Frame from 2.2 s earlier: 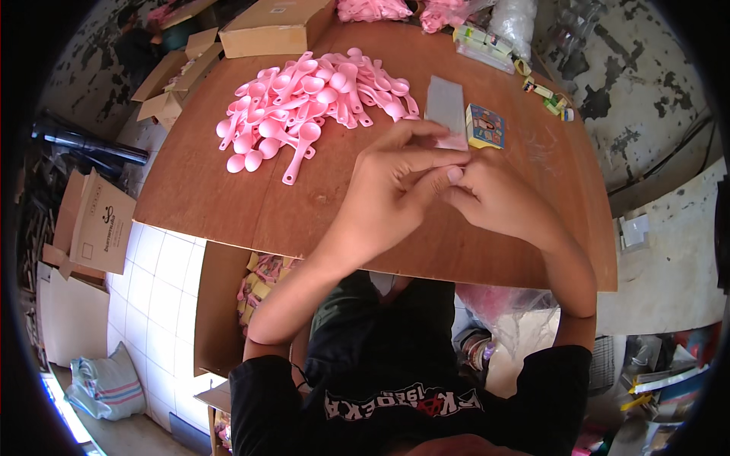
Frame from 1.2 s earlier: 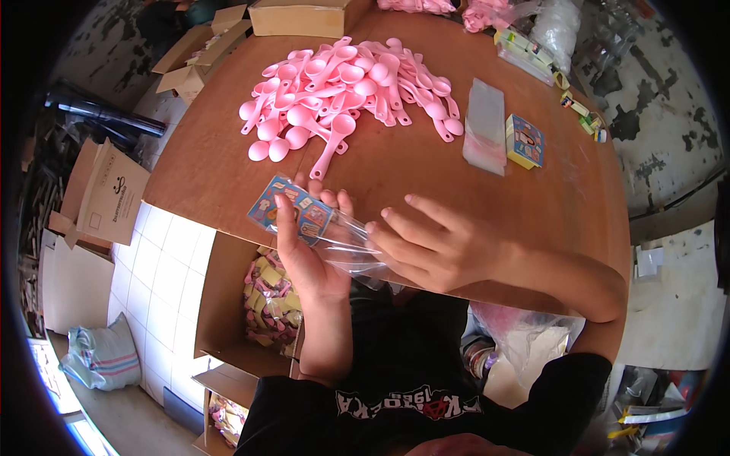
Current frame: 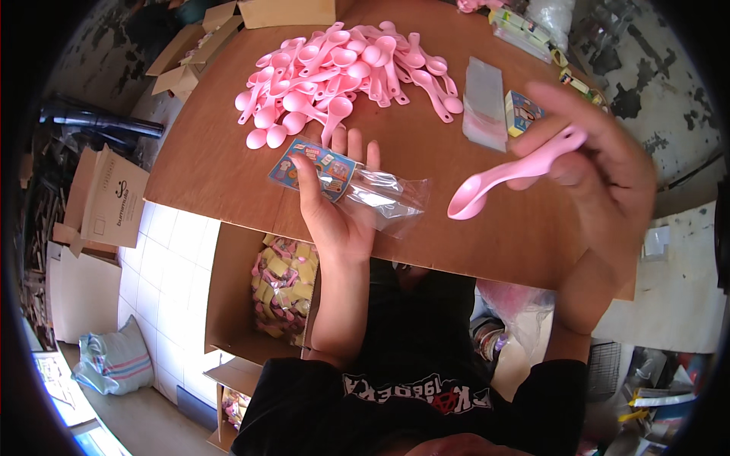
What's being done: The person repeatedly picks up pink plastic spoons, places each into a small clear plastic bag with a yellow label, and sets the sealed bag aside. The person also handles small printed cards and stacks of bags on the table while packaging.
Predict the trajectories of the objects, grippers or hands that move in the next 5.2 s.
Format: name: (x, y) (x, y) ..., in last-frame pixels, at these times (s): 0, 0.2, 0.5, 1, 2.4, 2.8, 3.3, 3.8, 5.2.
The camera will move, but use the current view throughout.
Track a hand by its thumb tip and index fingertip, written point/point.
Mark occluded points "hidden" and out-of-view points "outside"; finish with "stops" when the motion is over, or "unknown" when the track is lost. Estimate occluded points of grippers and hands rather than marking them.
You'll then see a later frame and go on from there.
clear plastic bag: (359, 187) (354, 183) (359, 188) (411, 206) (479, 221) (476, 224) (469, 233) (447, 212) (439, 171)
printed card with yellow back: (314, 169) (305, 164) (316, 178) (378, 184) (460, 258) (459, 265) (449, 260) (440, 254) (438, 211)
pink plastic spoon: (513, 171) (539, 171) (455, 228) (445, 228) (469, 229) (465, 239) (462, 236) (441, 228) (453, 178)
left hand: (281, 164)/(312, 136) (270, 159)/(304, 125) (289, 168)/(316, 140) (355, 171)/(389, 152) (467, 194)/(470, 176) (453, 197)/(459, 179) (453, 220)/(462, 204) (423, 200)/(419, 168) (448, 184)/(428, 147)
right hand: (533, 158)/(519, 96) (578, 189)/(590, 123) (480, 251)/(502, 233) (460, 263)/(480, 247) (507, 187)/(498, 177) (494, 192)/(500, 175) (497, 193)/(501, 188) (622, 110)/(610, 105) (462, 172)/(452, 160)

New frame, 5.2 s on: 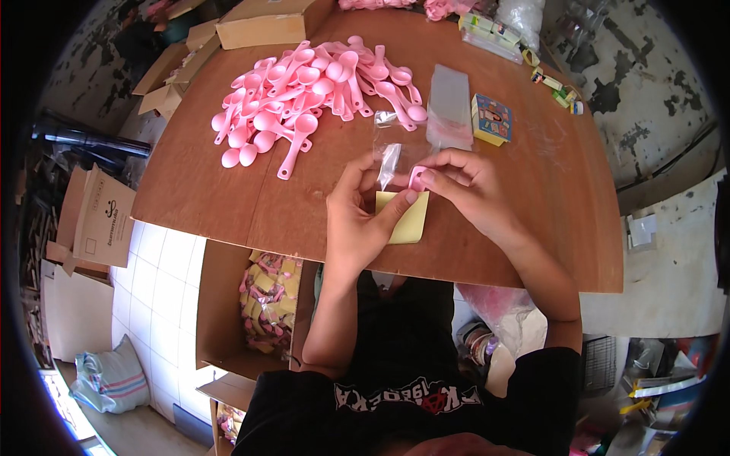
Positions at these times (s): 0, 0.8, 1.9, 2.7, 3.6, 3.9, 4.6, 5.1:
clear plastic bag: (401, 177) (398, 222) (386, 219) hidden hidden hidden hidden hidden
printed card with yellow back: (403, 217) (398, 239) (384, 236) hidden hidden hidden hidden hidden
pink plastic spoon: (416, 182) (411, 198) (401, 199) hidden hidden hidden hidden hidden
clear plastic bag: hidden hidden hidden (453, 109) (452, 105) (431, 133) (400, 177) (420, 200)
printed card with yellow back: hidden hidden hidden hidden hidden (505, 118) (497, 118) (497, 139)
left hand: (410, 189)/(390, 154) (370, 192)/(376, 182) (369, 217)/(354, 174) (271, 317)/(261, 289) (430, 153)/(445, 121) (417, 138)/(431, 118) (400, 166)/(393, 138) (426, 193)/(417, 170)
right hand: (425, 177)/(416, 166) (427, 190)/(416, 186) (413, 228)/(408, 194) (456, 113)/(455, 111) (464, 109)/(467, 111) (449, 141)/(450, 136) (495, 137)/(498, 127) (542, 131)/(534, 115)

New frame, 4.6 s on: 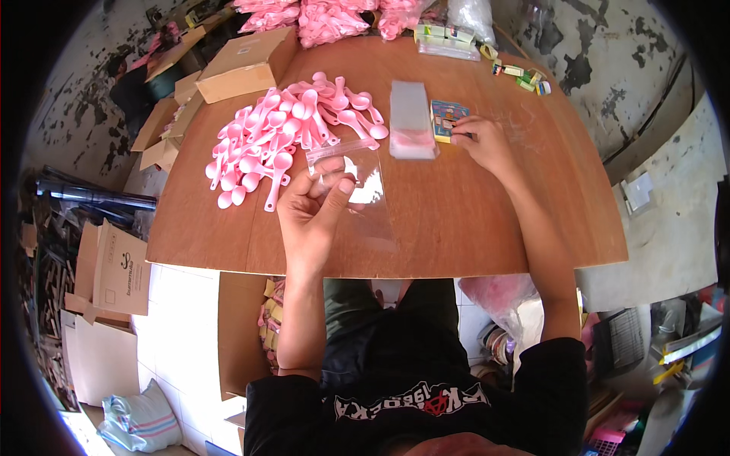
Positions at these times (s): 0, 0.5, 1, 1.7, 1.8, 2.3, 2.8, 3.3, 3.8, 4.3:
clear plastic bag: (354, 192) (380, 209) (384, 231) (382, 248) (379, 247) (382, 234) (385, 221) (403, 220) (349, 233) (300, 242)
printed card with yellow back: (451, 119) (427, 138) (407, 185) (384, 227) (379, 230) (392, 236) (378, 227) (391, 242) (319, 224) (259, 238)
left hand: (348, 183)/(340, 161) (382, 201)/(373, 183) (395, 219)/(393, 202) (394, 217)/(389, 197) (390, 217)/(383, 192) (398, 224)/(394, 199) (378, 218)/(376, 204) (382, 213)/(380, 198) (297, 208)/(352, 185) (247, 226)/(257, 205)
right hand: (455, 137)/(456, 127) (470, 117)/(462, 105) (431, 162)/(426, 153) (403, 207)/(404, 197) (397, 221)/(394, 209) (414, 229)/(396, 219) (405, 211)/(397, 198) (418, 207)/(407, 200) (383, 244)/(367, 234) (367, 135)/(364, 128)

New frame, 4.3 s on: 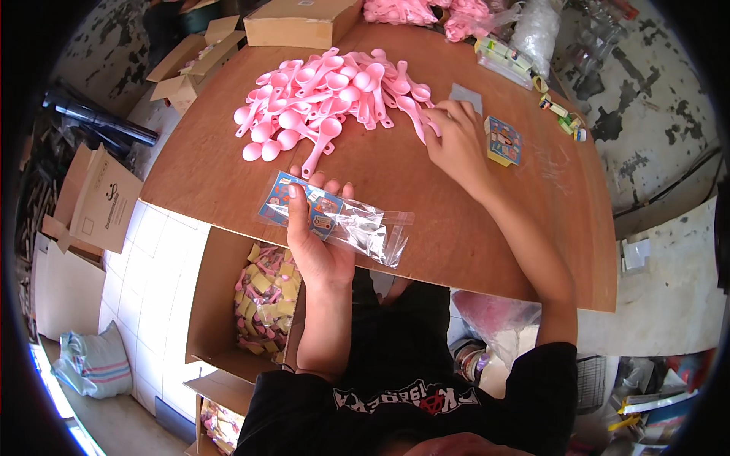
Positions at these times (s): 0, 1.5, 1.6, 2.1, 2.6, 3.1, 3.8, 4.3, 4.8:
clear plastic bag: (340, 221) (365, 215) (374, 216) (464, 114) (432, 213) (428, 236) (437, 243) (429, 234) (419, 221)
printed card with yellow back: (301, 206) (325, 198) (333, 202) (445, 102) (430, 265) (432, 271) (423, 286) (423, 271) (435, 254)
pink plastic spoon: (415, 116) (383, 211) (388, 211) (443, 107) (423, 223) (409, 244) (402, 252) (394, 235) (397, 223)
left hand: (288, 188)/(298, 167) (337, 190)/(327, 163) (344, 189)/(340, 166) (356, 196)/(328, 167) (433, 208)/(437, 184) (426, 227)/(430, 208) (423, 241)/(423, 207) (417, 224)/(416, 213) (427, 238)/(412, 180)
right hand: (428, 129)/(427, 121) (424, 227)/(400, 199) (426, 220)/(405, 201) (516, 107)/(505, 103) (458, 178)/(461, 184) (448, 208)/(449, 201) (588, 154)/(578, 152) (517, 181)/(513, 160) (445, 223)/(440, 213)

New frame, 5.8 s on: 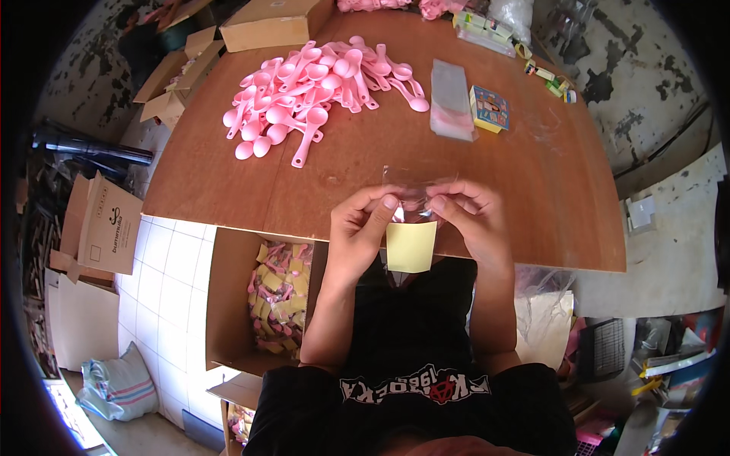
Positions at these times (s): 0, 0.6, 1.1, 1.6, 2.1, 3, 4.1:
clear plastic bag: (411, 219) (408, 240) (397, 257) hidden hidden hidden hidden
printed card with yellow back: (411, 246) (406, 256) (396, 272) hidden hidden hidden hidden
pink plastic spoon: (394, 214) (390, 220) (378, 240) hidden hidden hidden hidden
clear plastic bag: hidden hidden hidden (453, 100) (453, 100) (447, 106) (366, 163)
printed card with yellow back: (490, 106) (490, 106) (490, 106) (490, 106) (490, 106) (490, 106) (496, 53)
left hand: (392, 201)/(403, 189) (374, 211)/(388, 204) (380, 269)/(375, 239) (310, 302)/(304, 280) (412, 311)/(436, 288) (439, 114)/(447, 130) (354, 157)/(352, 136)
right hand: (433, 200)/(429, 190) (438, 213)/(429, 209) (421, 245)/(420, 222) (461, 106)/(460, 101) (458, 98)/(457, 97) (476, 147)/(480, 146) (528, 60)/(521, 62)

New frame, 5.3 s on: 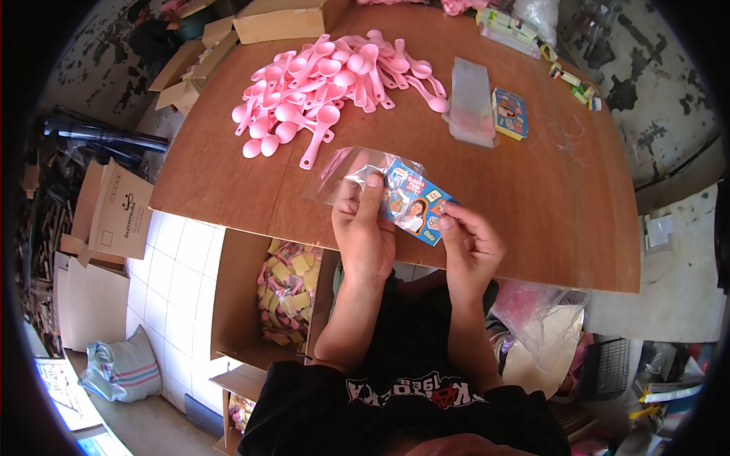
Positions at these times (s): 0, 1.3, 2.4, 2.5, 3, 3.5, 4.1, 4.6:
clear plastic bag: (363, 177) (406, 198) (408, 225) (408, 225) (389, 225) (331, 223) (330, 219) (343, 193)
printed card with yellow back: (415, 203) (398, 191) (387, 206) (389, 206) (371, 196) (293, 203) (286, 198) (304, 175)
pink plastic spoon: (433, 81) (433, 81) (433, 81) (433, 81) (433, 81) (433, 81) (440, 63) (435, 224)
left hand: (372, 177)/(374, 157) (424, 203)/(431, 181) (390, 202)/(402, 170) (396, 203)/(408, 173) (369, 197)/(398, 180) (282, 195)/(301, 177) (284, 194)/(297, 176) (287, 158)/(306, 148)
right hand: (446, 219)/(449, 205) (439, 224)/(452, 202) (419, 232)/(415, 226) (420, 230)/(414, 225) (417, 237)/(427, 223) (449, 74)/(445, 67) (448, 71)/(452, 65) (483, 237)/(481, 236)

